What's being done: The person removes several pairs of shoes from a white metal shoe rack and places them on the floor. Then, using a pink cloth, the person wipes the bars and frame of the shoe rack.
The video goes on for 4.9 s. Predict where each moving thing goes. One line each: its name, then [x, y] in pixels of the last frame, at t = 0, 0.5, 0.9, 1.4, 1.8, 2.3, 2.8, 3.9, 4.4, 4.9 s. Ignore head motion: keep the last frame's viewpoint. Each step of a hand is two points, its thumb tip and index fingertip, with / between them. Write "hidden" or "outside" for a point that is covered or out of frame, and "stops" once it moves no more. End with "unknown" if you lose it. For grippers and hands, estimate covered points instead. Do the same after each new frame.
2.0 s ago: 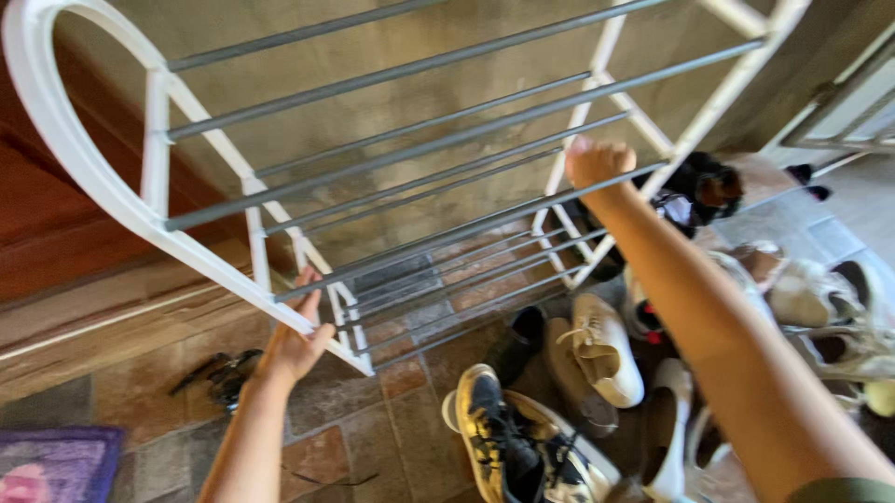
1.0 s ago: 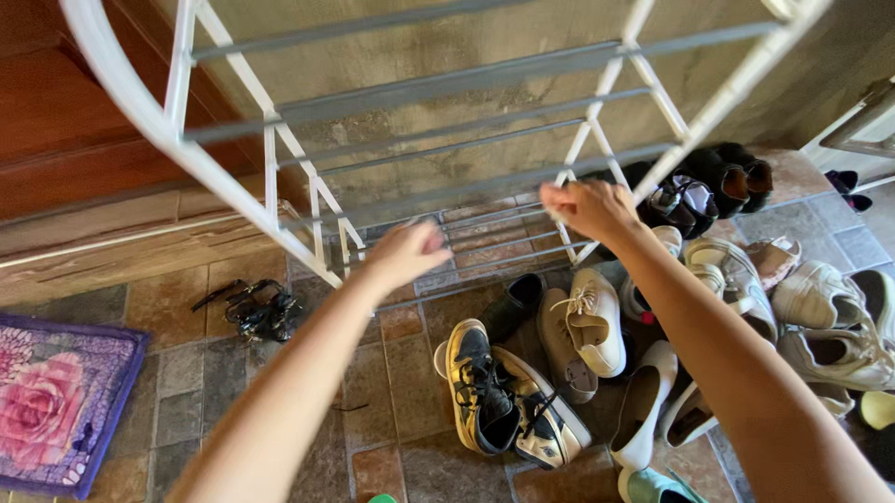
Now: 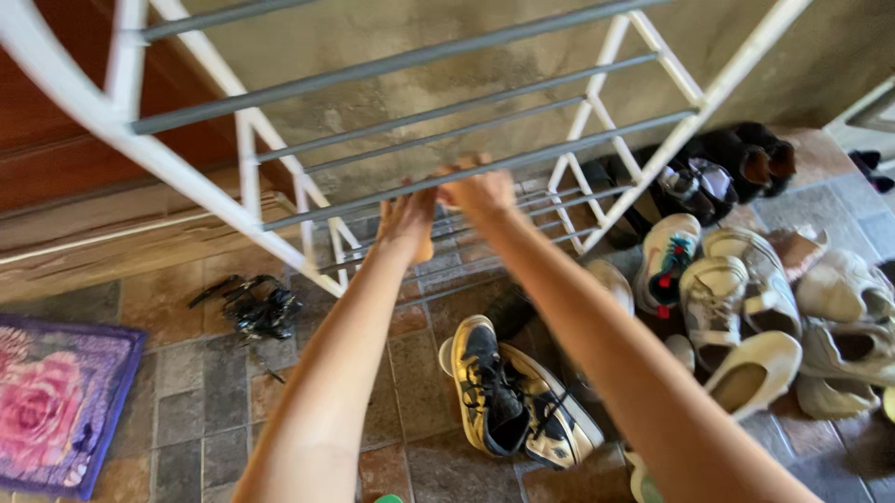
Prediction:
white shoe rack with gray bars: [434, 126] [465, 126] [453, 121] [463, 115] [463, 119] [461, 128] [463, 127] [523, 166] outside outside
pink cloth: [447, 184] [537, 161] [420, 183] [519, 162] [371, 184] [437, 212] [579, 186] [761, 192] outside outside
left hand: [420, 222]/[434, 180] [339, 232]/[365, 170] [339, 232]/[367, 173] [357, 242]/[349, 162] [372, 248]/[351, 158] [362, 239]/[378, 208] [321, 257]/[311, 235] [187, 195]/[247, 179] [117, 39]/[93, 61] outside/[197, 33]
right hand: [448, 195]/[453, 181] [527, 156]/[538, 155] [415, 175]/[427, 177] [521, 165]/[529, 153] [371, 187]/[362, 167] [453, 225]/[440, 195] [587, 204]/[603, 174] [769, 227]/[801, 166] [850, 29]/outside [580, 5]/outside

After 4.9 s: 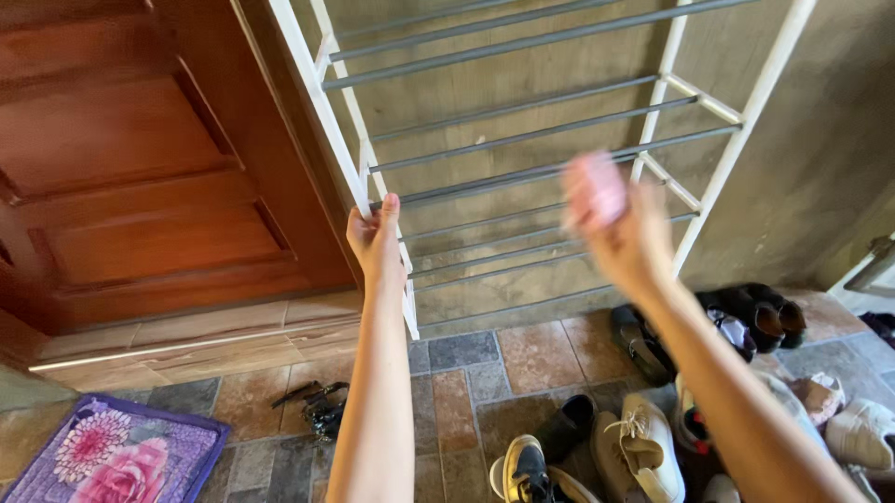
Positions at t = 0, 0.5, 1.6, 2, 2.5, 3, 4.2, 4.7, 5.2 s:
white shoe rack with gray bars: [517, 119] [527, 147] [524, 159] [525, 169] [527, 171] [520, 173] [550, 236] [598, 293] [709, 339]
pink cloth: [593, 190] [510, 264] [505, 250] [412, 264] [650, 227] [488, 252] [618, 378] [769, 359] outside
left hand: [387, 199]/[380, 212] [385, 197]/[372, 219] [397, 247]/[392, 250] [392, 256]/[390, 249] [393, 252]/[393, 249] [391, 257]/[390, 249] [374, 323]/[365, 319] [378, 314]/[371, 321] [318, 236]/[326, 272]
right hand: [585, 212]/[587, 182] [532, 267]/[521, 241] [524, 261]/[501, 225] [444, 271]/[416, 247] [677, 228]/[671, 220] [492, 248]/[489, 262] [644, 389]/[629, 359] [793, 370]/[786, 334] outside

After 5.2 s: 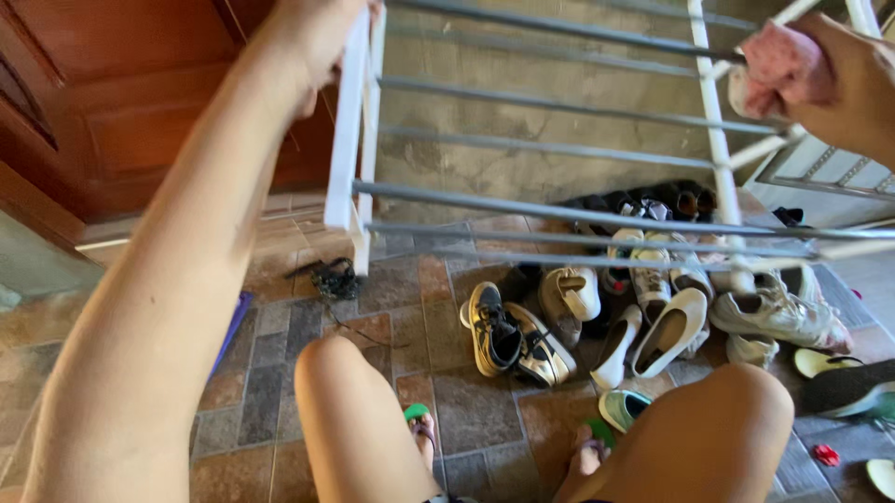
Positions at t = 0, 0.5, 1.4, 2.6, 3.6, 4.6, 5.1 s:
white shoe rack with gray bars: [573, 126] [575, 187] [505, 223] [504, 157] [492, 132] [498, 131] [492, 136]
pink cloth: [776, 70] [765, 99] [577, 162] [441, 88] [517, 57] [386, 96] [593, 65]
left hand: outside/[374, 30] [391, 46]/[380, 81] [331, 140]/[354, 173] [317, 101]/[349, 116] [368, 123]/[357, 91] [365, 124]/[352, 87] [366, 106]/[360, 81]
right hand: [763, 95]/[781, 50] [755, 128]/[754, 84] [573, 176]/[565, 172] [467, 103]/[446, 69] [528, 50]/[542, 67] [394, 112]/[401, 88] [604, 88]/[609, 56]

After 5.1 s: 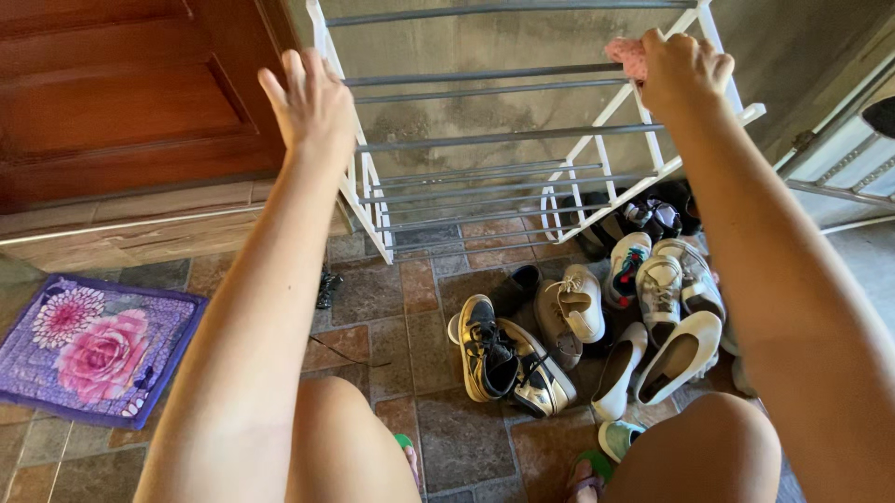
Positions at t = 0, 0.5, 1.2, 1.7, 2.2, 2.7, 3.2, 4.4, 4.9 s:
white shoe rack with gray bars: [496, 147] [505, 148] [510, 136] [510, 124] [508, 131] [506, 129] [521, 132] [511, 120] [511, 128]
pink cloth: [628, 57] [521, 66] [653, 103] [656, 100] [686, 99] [654, 108] [388, 120] [487, 91] [505, 83]
left hand: [334, 106]/[324, 72] [422, 127]/[406, 77] [402, 113]/[388, 66] [653, 154]/[668, 70] [652, 114]/[688, 64] [624, 111]/[636, 88] [388, 132]/[398, 104] [496, 102]/[500, 86] [531, 98]/[534, 88]
right hand: [640, 88]/[650, 47] [517, 73]/[504, 62] [631, 133]/[658, 74] [639, 132]/[670, 72] [729, 87]/[695, 98] [705, 100]/[687, 113] [713, 85]/[693, 104] [634, 88]/[621, 92] [634, 89]/[622, 95]

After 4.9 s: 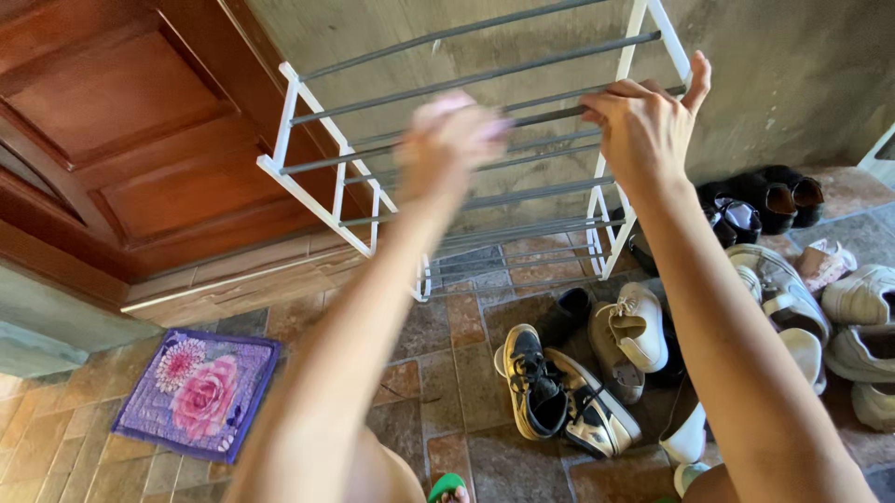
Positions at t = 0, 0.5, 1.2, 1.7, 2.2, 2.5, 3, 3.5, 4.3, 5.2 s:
white shoe rack with gray bars: [482, 161] [488, 158] [476, 152] [478, 160] [480, 172] [479, 154] [449, 154] [468, 148] [488, 158] [469, 153]
pink cloth: [459, 123] [342, 159] [493, 192] [538, 197] [401, 224] [405, 229] [371, 234] [387, 234] [686, 176] [403, 179]
left hand: [487, 133]/[490, 123] [368, 185]/[373, 167] [510, 182]/[513, 178] [543, 200]/[545, 196] [402, 224]/[407, 220] [407, 218]/[402, 211] [332, 212]/[300, 199] [340, 204]/[337, 190] [358, 208]/[355, 214] [361, 215]/[352, 204]
right hand: [604, 103]/[593, 111] [610, 112]/[599, 119] [604, 116]/[597, 120] [612, 103]/[595, 114] [590, 102]/[576, 98] [408, 252]/[390, 177] [384, 257]/[360, 204] [364, 211]/[380, 186] [613, 170]/[603, 151] [357, 183]/[343, 154]

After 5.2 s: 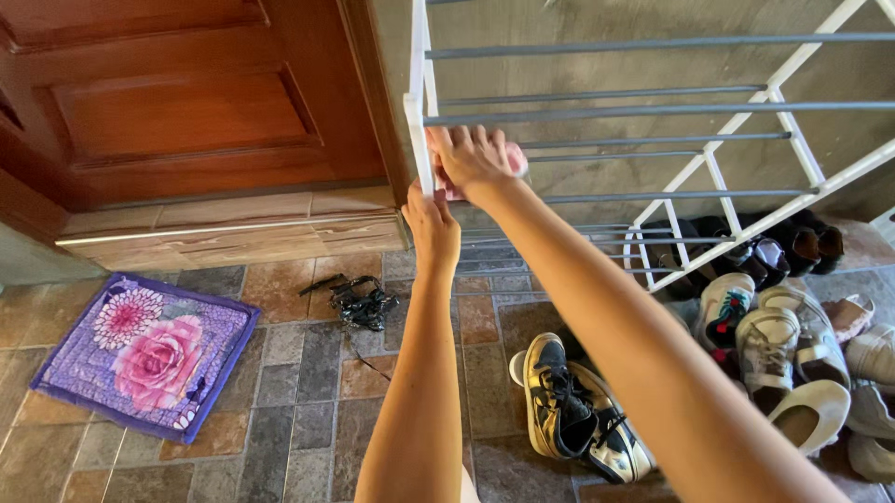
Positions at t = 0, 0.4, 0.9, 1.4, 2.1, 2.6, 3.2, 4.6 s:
white shoe rack with gray bars: [608, 147] [602, 151] [614, 158] [620, 158] [614, 165] [631, 169] [610, 172] [603, 169]
pink cloth: [496, 158] [553, 155] [737, 173] [547, 163] [736, 186] [479, 175] [492, 136] [517, 131]
left hand: [439, 191]/[429, 176] [434, 185]/[424, 178] [432, 188]/[422, 170] [432, 196]/[422, 181] [425, 194]/[415, 188] [421, 198]/[417, 179] [416, 184]/[415, 170] [418, 191]/[415, 182]
right hand: [437, 151]/[430, 111] [491, 151]/[483, 133] [706, 156]/[710, 150] [475, 156]/[475, 140] [733, 171]/[725, 142] [463, 146]/[466, 120] [456, 136]/[465, 134] [515, 135]/[504, 111]

